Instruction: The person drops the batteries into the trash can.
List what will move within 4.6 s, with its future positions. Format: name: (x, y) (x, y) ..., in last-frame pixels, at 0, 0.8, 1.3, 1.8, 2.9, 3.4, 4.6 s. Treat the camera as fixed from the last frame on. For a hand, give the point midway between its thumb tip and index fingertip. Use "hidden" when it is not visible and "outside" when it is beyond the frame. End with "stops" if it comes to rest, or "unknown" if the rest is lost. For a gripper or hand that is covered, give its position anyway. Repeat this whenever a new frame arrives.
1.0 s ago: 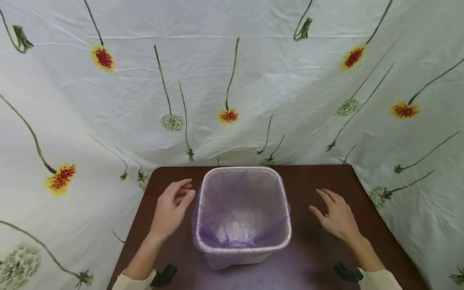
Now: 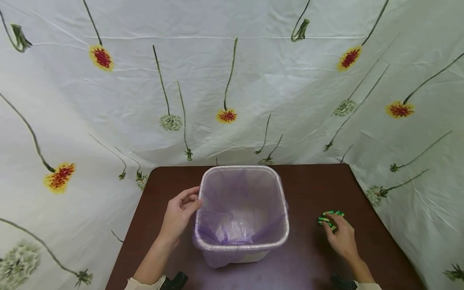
green and gold battery: hidden (337, 233) (340, 231) (340, 230) (333, 219) (322, 205) (279, 178)
right hand: (315, 218) (325, 233) (331, 234) (331, 232) (325, 220) (314, 207) (273, 181)

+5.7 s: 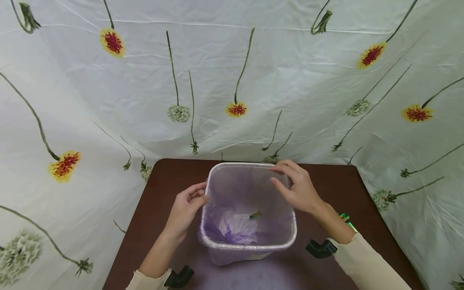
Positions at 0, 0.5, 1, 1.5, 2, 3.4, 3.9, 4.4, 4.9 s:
right hand: (260, 175) (269, 178) (284, 181) (297, 184) (306, 189) (323, 222) (326, 225) (332, 230) (332, 227)

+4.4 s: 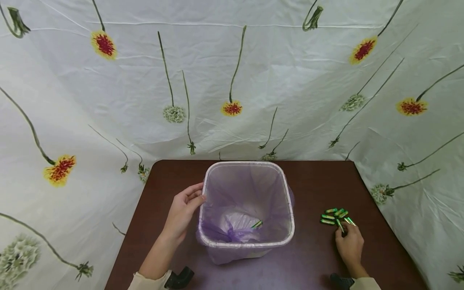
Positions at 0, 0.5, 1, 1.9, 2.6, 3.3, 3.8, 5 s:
green and gold battery: (340, 226) (340, 223) (337, 214) (324, 196) (313, 186) (293, 174) (279, 174) (258, 176)
right hand: (330, 226) (331, 223) (328, 214) (315, 197) (303, 186) (282, 176) (269, 176) (247, 178)

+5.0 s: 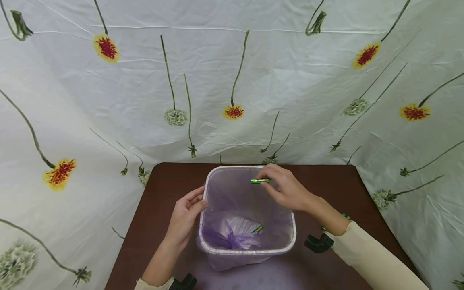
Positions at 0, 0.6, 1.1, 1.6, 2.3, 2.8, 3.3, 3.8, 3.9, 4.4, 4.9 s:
green and gold battery: (260, 180) (245, 228) stops
right hand: (249, 182) (249, 180) (255, 181) (268, 181) (284, 181) (293, 183) (298, 187) (305, 194) (306, 196) (313, 208) (317, 218)

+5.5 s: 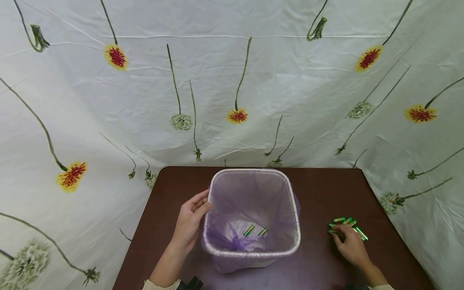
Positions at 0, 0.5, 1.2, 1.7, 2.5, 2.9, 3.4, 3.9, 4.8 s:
green and gold battery: (334, 232) (334, 231) (334, 233) (333, 229) (326, 211) (320, 202) (316, 192) (308, 183) (275, 181)
right hand: (322, 232) (322, 232) (320, 232) (319, 228) (313, 211) (306, 201) (304, 193) (294, 183) (261, 182)

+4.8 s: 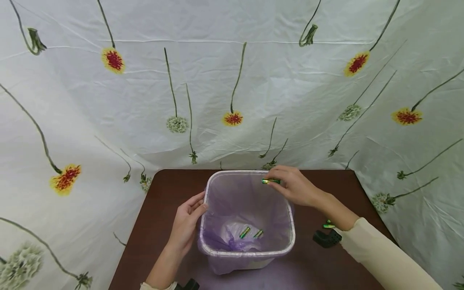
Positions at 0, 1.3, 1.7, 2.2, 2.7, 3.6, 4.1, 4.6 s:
green and gold battery: (270, 181) (239, 229) stops
right hand: (257, 183) (254, 180) (266, 182) (280, 181) (292, 184) (307, 191) (314, 204) (317, 216)

